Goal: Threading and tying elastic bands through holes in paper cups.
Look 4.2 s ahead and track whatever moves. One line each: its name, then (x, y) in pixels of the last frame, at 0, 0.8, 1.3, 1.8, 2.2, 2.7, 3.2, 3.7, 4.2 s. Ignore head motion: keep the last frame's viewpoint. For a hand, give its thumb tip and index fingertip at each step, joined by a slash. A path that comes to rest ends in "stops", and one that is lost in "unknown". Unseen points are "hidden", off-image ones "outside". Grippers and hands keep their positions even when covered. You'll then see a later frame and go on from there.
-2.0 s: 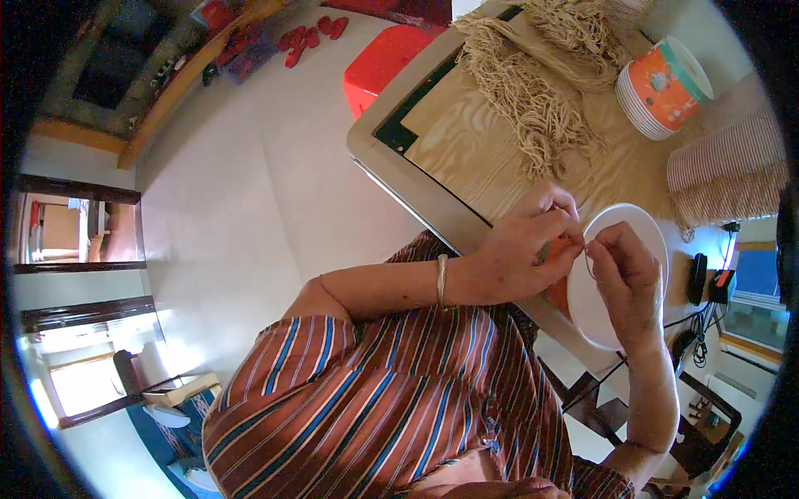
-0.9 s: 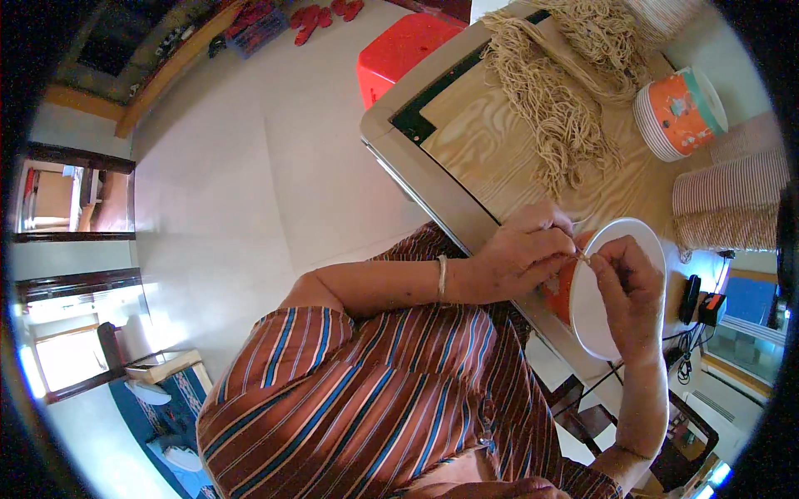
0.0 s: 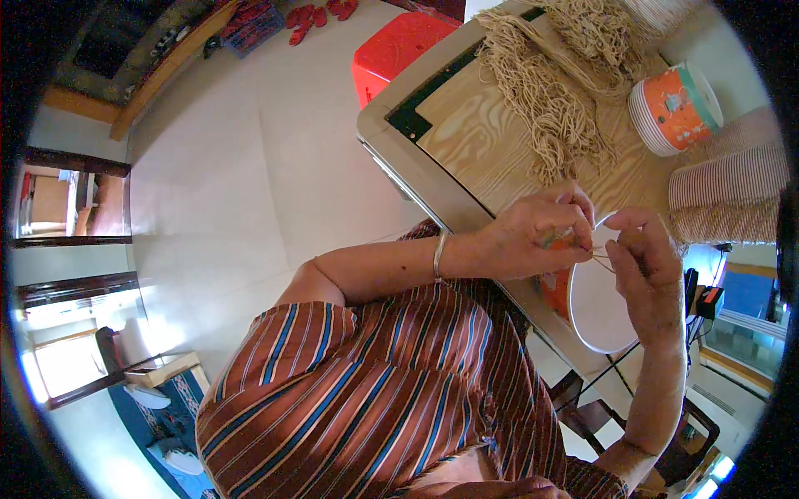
orange paper cup with white interior: (597, 282) (598, 283) (594, 280) (597, 294) (605, 299) (616, 300) (615, 295) (626, 262) (636, 285)
tan elastic string: (599, 256) (599, 256) (594, 252) (588, 252) (600, 255) (628, 259) (646, 268) (707, 255) (675, 298)
left hand: (586, 263)/(583, 249) (576, 266)/(582, 250) (569, 249)/(567, 242) (557, 248)/(557, 247) (575, 264)/(584, 247) (582, 263)/(594, 254) (558, 286)/(575, 278) (593, 332)/(603, 318) (670, 260)/(689, 229)
right hand: (607, 248)/(610, 235) (620, 243)/(626, 221) (618, 247)/(623, 227) (611, 245)/(616, 227) (616, 240)/(619, 225) (672, 260)/(674, 238) (746, 257)/(742, 242) (742, 233)/(729, 211) (721, 273)/(690, 278)

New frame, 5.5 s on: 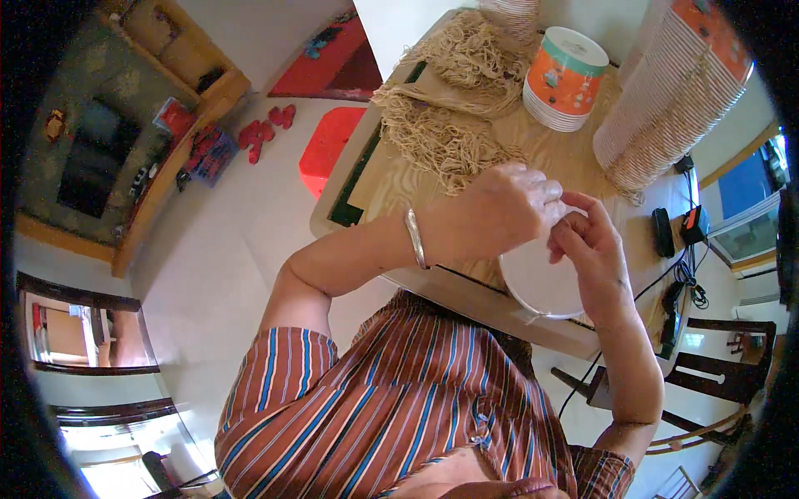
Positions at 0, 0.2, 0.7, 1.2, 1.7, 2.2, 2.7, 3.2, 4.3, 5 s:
orange paper cup with white interior: (546, 266) (547, 260) (549, 254) (547, 262) (547, 262) (548, 256) (544, 260) (548, 259) (557, 278) (574, 274)
tan elastic string: (558, 227) (555, 225) (580, 243) (573, 238) (562, 239) (551, 258) (550, 254) (545, 255) (554, 265) (542, 275)
left hand: (546, 225)/(554, 208) (542, 227)/(543, 212) (556, 186)/(550, 188) (583, 220)/(569, 225) (566, 219)/(559, 212) (563, 212)/(554, 204) (563, 217)/(555, 210) (557, 227)/(553, 219) (528, 243)/(522, 245) (522, 238)/(518, 227)
right hand: (558, 226)/(561, 196) (560, 228)/(565, 216) (587, 233)/(587, 235) (582, 237)/(582, 238) (575, 231)/(570, 234) (578, 236)/(592, 206) (559, 232)/(572, 204) (566, 238)/(568, 234) (567, 238)/(563, 245) (551, 248)/(547, 259)

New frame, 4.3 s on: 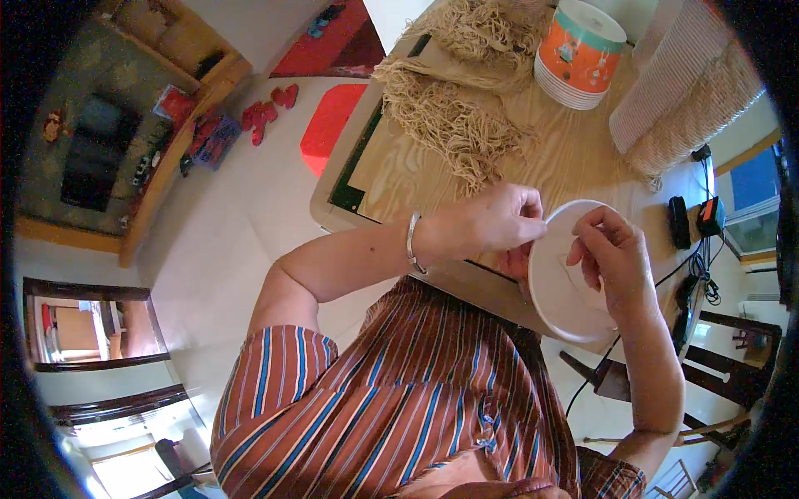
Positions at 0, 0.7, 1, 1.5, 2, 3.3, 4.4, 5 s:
orange paper cup with white interior: (572, 271) (590, 267) (590, 267) (590, 266) (591, 267) (584, 257) (591, 248) (595, 246)
tan elastic string: (569, 256) (556, 266) (557, 264) (558, 262) (557, 259) (551, 214) (581, 218) (571, 230)
left hand: (542, 230)/(535, 232) (535, 225)/(531, 212) (541, 223)/(548, 209) (541, 223)/(550, 212) (540, 224)/(549, 213) (530, 183)/(530, 179) (592, 212)/(591, 205) (561, 239)/(573, 224)
right hand: (584, 227)/(580, 234) (567, 238)/(562, 249) (566, 236)/(560, 244) (565, 235)/(559, 242) (560, 235)/(555, 243) (562, 239)/(562, 249) (568, 256)/(567, 232) (573, 236)/(576, 252)

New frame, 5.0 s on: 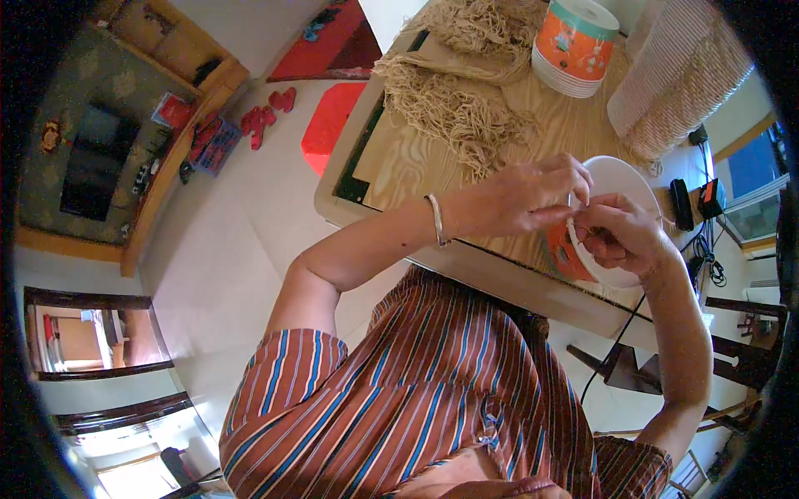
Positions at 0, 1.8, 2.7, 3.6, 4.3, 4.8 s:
orange paper cup with white interior: (604, 225) (600, 232) (599, 234) (595, 237) stops
tan elastic string: (579, 210) (571, 244) (570, 252) (559, 231) (563, 226) (567, 226)
left hand: (570, 219)/(582, 202) (545, 260)/(565, 253) (541, 269)/(552, 262) (546, 234)/(547, 222) (555, 232)/(553, 221) (556, 235)/(557, 226)
right hand: (581, 216)/(586, 233) (570, 225)/(564, 243) (567, 229)/(561, 249) (561, 237)/(563, 240) (570, 234)/(571, 224) (570, 230)/(573, 230)

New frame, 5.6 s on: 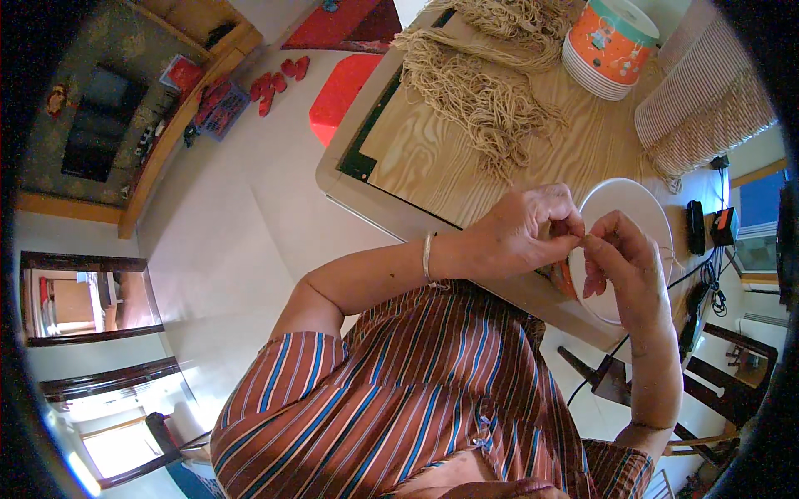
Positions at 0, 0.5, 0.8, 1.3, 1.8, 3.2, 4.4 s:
left hand: (571, 246)/(576, 236) (568, 246)/(577, 241) (573, 245)/(579, 240) (578, 244)/(582, 235) (577, 247)/(581, 235) (560, 244)/(557, 230) (560, 242)/(559, 229)
right hand: (591, 237)/(591, 245) (595, 234)/(596, 237) (588, 255)/(595, 243) (592, 247)/(598, 241) (597, 244)/(601, 243) (593, 236)/(596, 240) (598, 226)/(599, 228)

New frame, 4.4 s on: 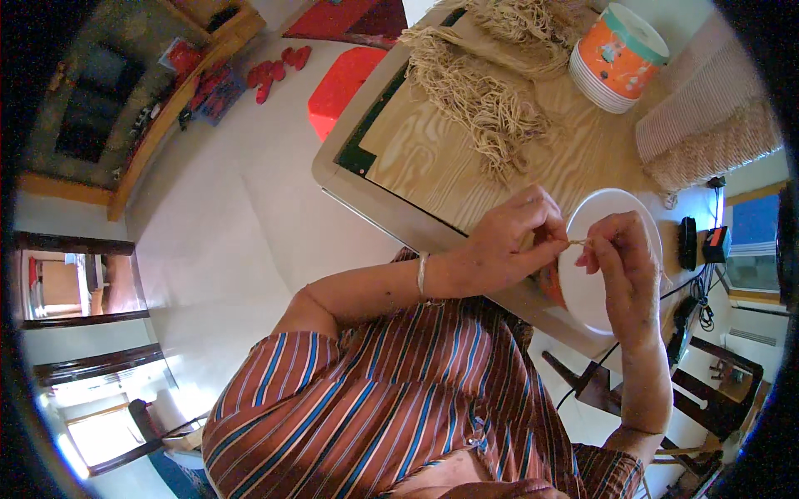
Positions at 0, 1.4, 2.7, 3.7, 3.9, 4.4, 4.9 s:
tan elastic string: (577, 242) (579, 242) (559, 243) (571, 209) (577, 208) hidden hidden
left hand: (558, 250)/(558, 237) (559, 255)/(559, 240) (552, 233)/(553, 239) (573, 218)/(580, 197) (571, 213)/(573, 203) (561, 242)/(546, 232) (561, 235)/(550, 232)
right hand: (597, 237)/(598, 239) (602, 230)/(615, 221) (627, 206)/(618, 204) (641, 294)/(657, 306) (640, 298)/(647, 314) (637, 296)/(638, 313) (641, 304)/(644, 315)

